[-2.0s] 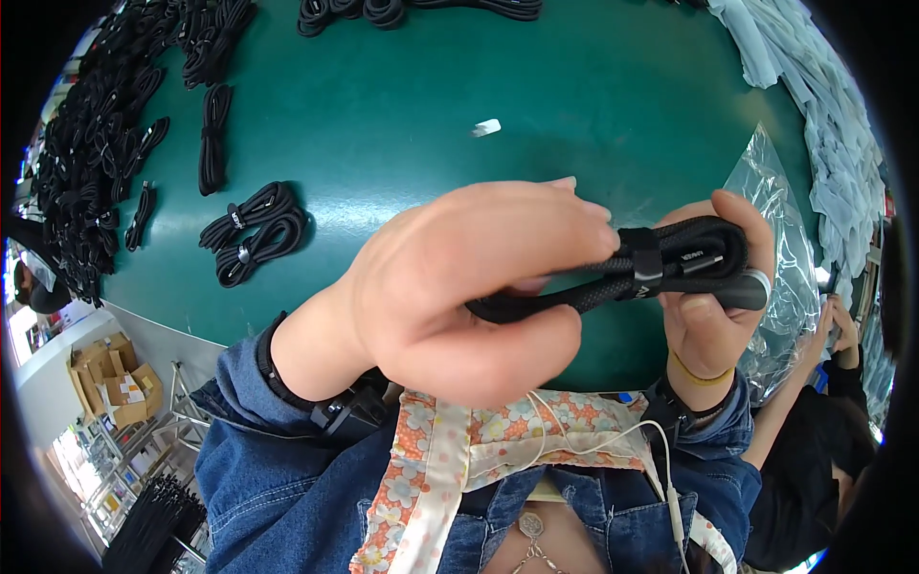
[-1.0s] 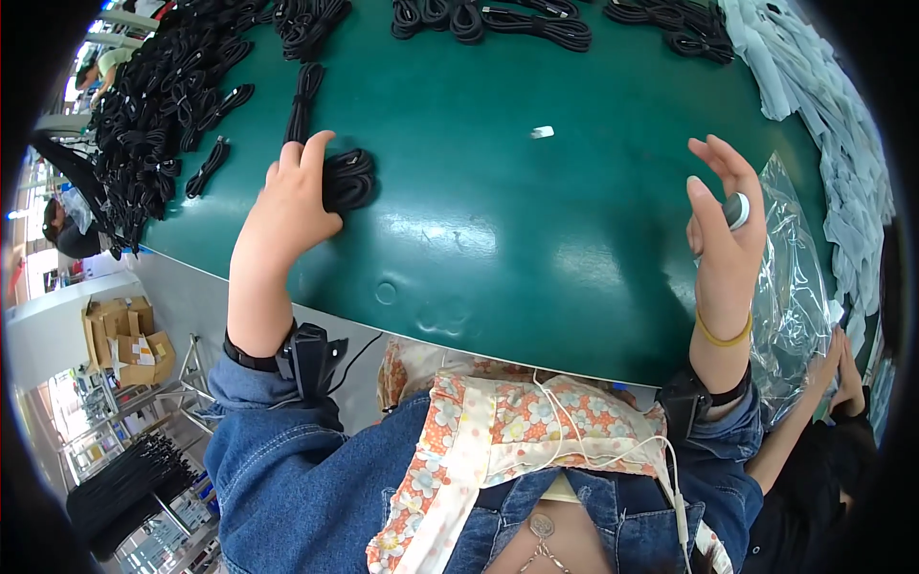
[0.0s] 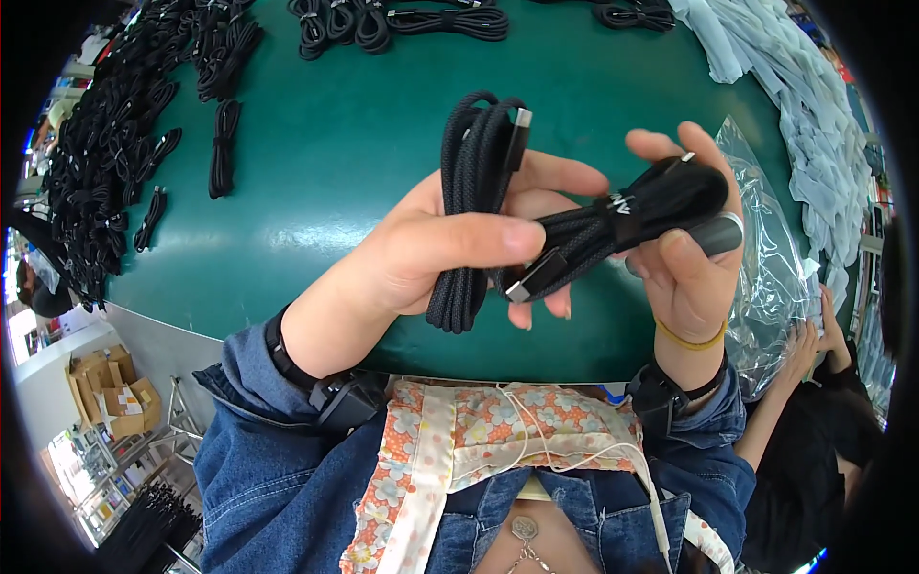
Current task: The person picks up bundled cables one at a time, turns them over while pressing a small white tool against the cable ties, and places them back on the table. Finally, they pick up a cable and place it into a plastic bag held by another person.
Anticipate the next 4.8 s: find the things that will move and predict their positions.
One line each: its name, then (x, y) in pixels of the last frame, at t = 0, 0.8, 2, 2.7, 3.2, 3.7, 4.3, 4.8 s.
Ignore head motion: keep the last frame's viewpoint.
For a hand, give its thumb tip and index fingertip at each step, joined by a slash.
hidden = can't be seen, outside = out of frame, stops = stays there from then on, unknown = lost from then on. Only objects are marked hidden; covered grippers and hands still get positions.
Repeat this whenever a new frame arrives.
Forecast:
small grey tool with white tip: (715, 234) (727, 257) (686, 212) (717, 210) (702, 226) (685, 242) (662, 233) (720, 248)
bundled black cable: (615, 225) (612, 216) (662, 53) stops
bundled black cable: (471, 208) (416, 192) (560, 227) (560, 179) (550, 181) (543, 171) (549, 184) (577, 183)
left hand: (550, 243)/(593, 199) (547, 296)/(549, 206) (547, 280)/(565, 174) (551, 249)/(514, 80) (554, 226)/(512, 113) (546, 223)/(503, 113) (543, 262)/(522, 111) (543, 240)/(539, 118)
right hand: (677, 225)/(664, 117) (672, 244)/(668, 154) (648, 218)/(622, 153) (721, 195)/(666, 153) (704, 184)/(643, 178) (683, 247)/(656, 165) (612, 243)/(609, 174) (655, 225)/(704, 146)

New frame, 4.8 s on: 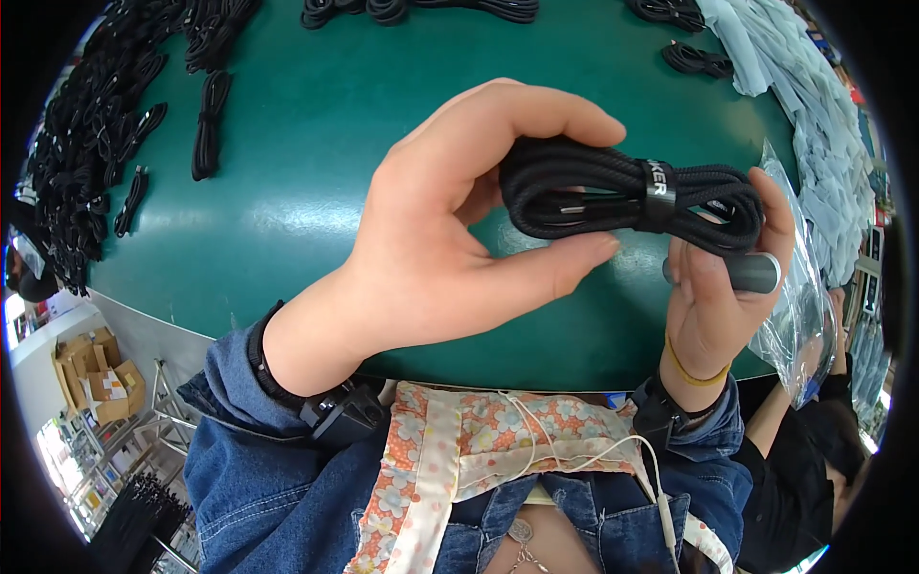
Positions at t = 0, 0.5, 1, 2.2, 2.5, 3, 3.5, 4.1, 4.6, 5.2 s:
small grey tool with white tip: (750, 273) (763, 282) (766, 285) (714, 250) (743, 265) (718, 260) (718, 282) (737, 304) (747, 278) (605, 228)
bundled black cable: (635, 197) (649, 232) (649, 254) (534, 171) (613, 193) (620, 197) (611, 183) (617, 189) (607, 201) (646, 58)
left hand: (582, 252)/(598, 116) (611, 274)/(618, 245) (614, 228)/(625, 312) (455, 71)/(478, 47) (497, 101)/(545, 83) (516, 181)/(558, 98) (443, 74)/(541, 72) (461, 76)/(539, 77) (492, 78)/(542, 90) (498, 121)/(499, 94)
right hand: (690, 243)/(742, 165) (723, 249)/(763, 175) (729, 273)/(761, 190) (667, 232)/(686, 156) (698, 259)/(698, 177) (671, 253)/(668, 181) (649, 288)/(681, 179) (648, 313)/(715, 198) (715, 283)/(708, 183) (607, 213)/(607, 175)

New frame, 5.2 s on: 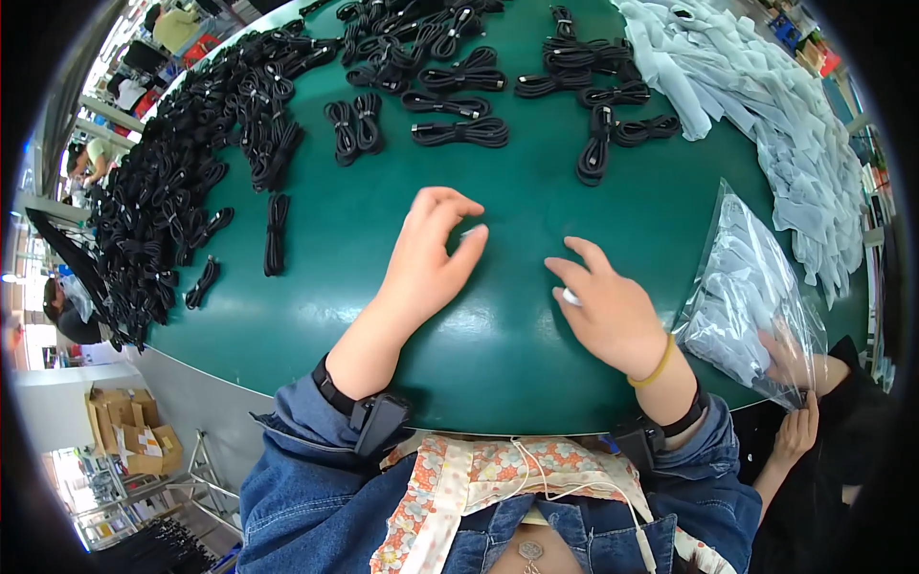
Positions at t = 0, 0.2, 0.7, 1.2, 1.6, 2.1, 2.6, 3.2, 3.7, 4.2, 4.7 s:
small grey tool with white tip: (572, 297) (560, 287) (537, 280) (538, 285) (541, 283) (544, 274) (547, 277) (619, 304) (622, 327) (626, 309) (628, 291)
bundled black cable: (368, 122) (368, 122) (368, 122) (368, 122) (368, 122) (315, 170) (377, 198) (513, 268) (517, 288) (538, 277) (538, 278)
bundled black cable: (461, 133) (461, 133) (461, 133) (452, 144) (446, 150) (334, 247) stops
bundled black cable: (462, 79) (462, 79) (462, 79) (418, 110) (387, 135) (349, 169) stops
left hand: (479, 232)/(478, 212) (493, 247)/(491, 216) (496, 250)/(492, 237) (507, 98)/(493, 70) (470, 112)/(456, 77) (325, 171)/(307, 153) unknown
right hand: (571, 285)/(567, 255) (561, 290)/(557, 265) (543, 280)/(545, 264) (542, 286)/(543, 268) (540, 285)/(541, 269) (541, 278)/(542, 265) (538, 281)/(538, 268) (559, 314)/(569, 240) (568, 345)/(578, 275) (633, 281)/(580, 319) (615, 269)/(571, 297)

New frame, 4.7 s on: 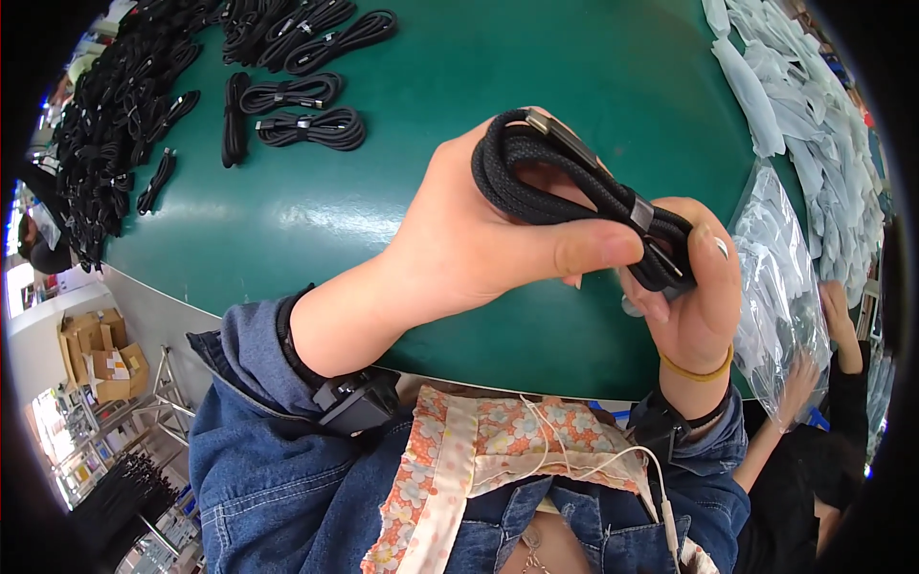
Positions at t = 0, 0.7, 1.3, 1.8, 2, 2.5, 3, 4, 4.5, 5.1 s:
small grey tool with white tip: (718, 250) (682, 217) (643, 212) (701, 257) (705, 260) (706, 274) (756, 254) (725, 241) (687, 257) (724, 288)
bundled black cable: (589, 201) outside hidden hidden hidden hidden hidden hidden hidden hidden
bundled black cable: (312, 129) (340, 131) (177, 176) (610, 204) (621, 207) (625, 216) (638, 222) (681, 37) stops
bundled black cable: (290, 93) (290, 93) (290, 93) (290, 93) (290, 93) (290, 93) (290, 93) (349, 100) (592, 190) (606, 177)
left hand: (622, 255)/(602, 161) (324, 144)/(348, 102) (221, 83)/(256, 33) (557, 159)/(556, 135) (572, 157)/(564, 128) (556, 167)/(560, 124) (570, 233)/(586, 217) (347, 117)/(365, 75) (537, 167)/(558, 69) (527, 180)/(526, 23)
right hand: (708, 217)/(641, 236) (659, 191)/(635, 156) (617, 195)/(589, 175) (743, 205)/(691, 162) (751, 213)/(696, 167) (771, 222)/(700, 176) (751, 255)/(714, 169) (688, 199)/(698, 168) (633, 257)/(649, 168) (644, 288)/(701, 184)

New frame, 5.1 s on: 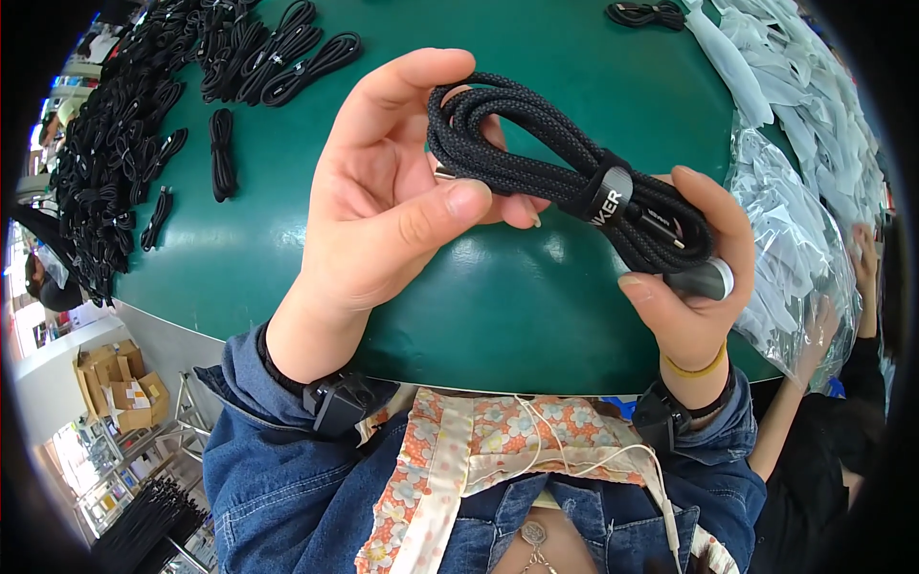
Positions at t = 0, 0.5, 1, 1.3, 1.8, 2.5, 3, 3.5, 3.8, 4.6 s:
small grey tool with white tip: (705, 280) (713, 289) (697, 191) (597, 174) (562, 190) (568, 199) (634, 236) (662, 231) (654, 227) (648, 229)
bundled black cable: (572, 175) (580, 183) (603, 87) (696, 69) stops
bundled black cable: (312, 69) (312, 69) (312, 69) (312, 69) (318, 57) (396, 93) stops
bundled black cable: (279, 60) (279, 60) (285, 59) (288, 58) (292, 57) (384, 97) (531, 212) (554, 186) (548, 183) (544, 183)
left hand: (467, 199)/(451, 35) (477, 207)/(449, 40) (455, 148)/(420, 18) (354, 79)/(310, 20) (285, 92)/(257, 80) (373, 120)/(367, 101) (490, 243)/(501, 181) (484, 231)/(465, 132) (485, 224)/(466, 128) (485, 214)/(470, 124)
right hand: (619, 287)/(670, 170) (628, 279)/(678, 195) (632, 176)/(679, 109) (592, 178)/(606, 136) (567, 212)/(579, 186) (566, 214)/(582, 189) (573, 246)/(599, 151) (600, 236)/(640, 126) (593, 234)/(628, 128) (589, 231)/(622, 133)

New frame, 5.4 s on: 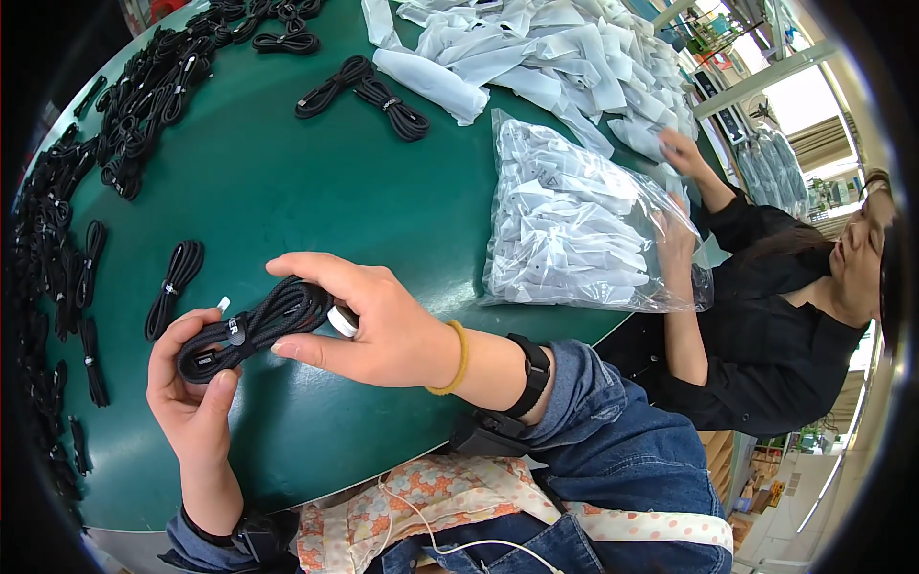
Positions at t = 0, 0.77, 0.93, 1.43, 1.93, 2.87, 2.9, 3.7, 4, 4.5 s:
small grey tool with white tip: (342, 320) (343, 324) (342, 321) (372, 273) (336, 338) (340, 432) (340, 431) (380, 306) (361, 311) (357, 344)
bundled black cable: (174, 290) (174, 290) (174, 290) (174, 290) (174, 290) (174, 290) (174, 290) (174, 290) (200, 286) (257, 365)
bundled black cable: (254, 331) (256, 333) (255, 329) (212, 339) (228, 356) (294, 355) (293, 355) (236, 121) stops
right hand: (294, 354)/(278, 268) (294, 354)/(279, 272) (293, 351)/(277, 268) (326, 297)/(329, 251) (316, 367)/(277, 261) (336, 308)/(334, 389) (335, 307)/(335, 389) (347, 225)/(325, 215) (323, 276)/(303, 252) (322, 372)/(296, 276)

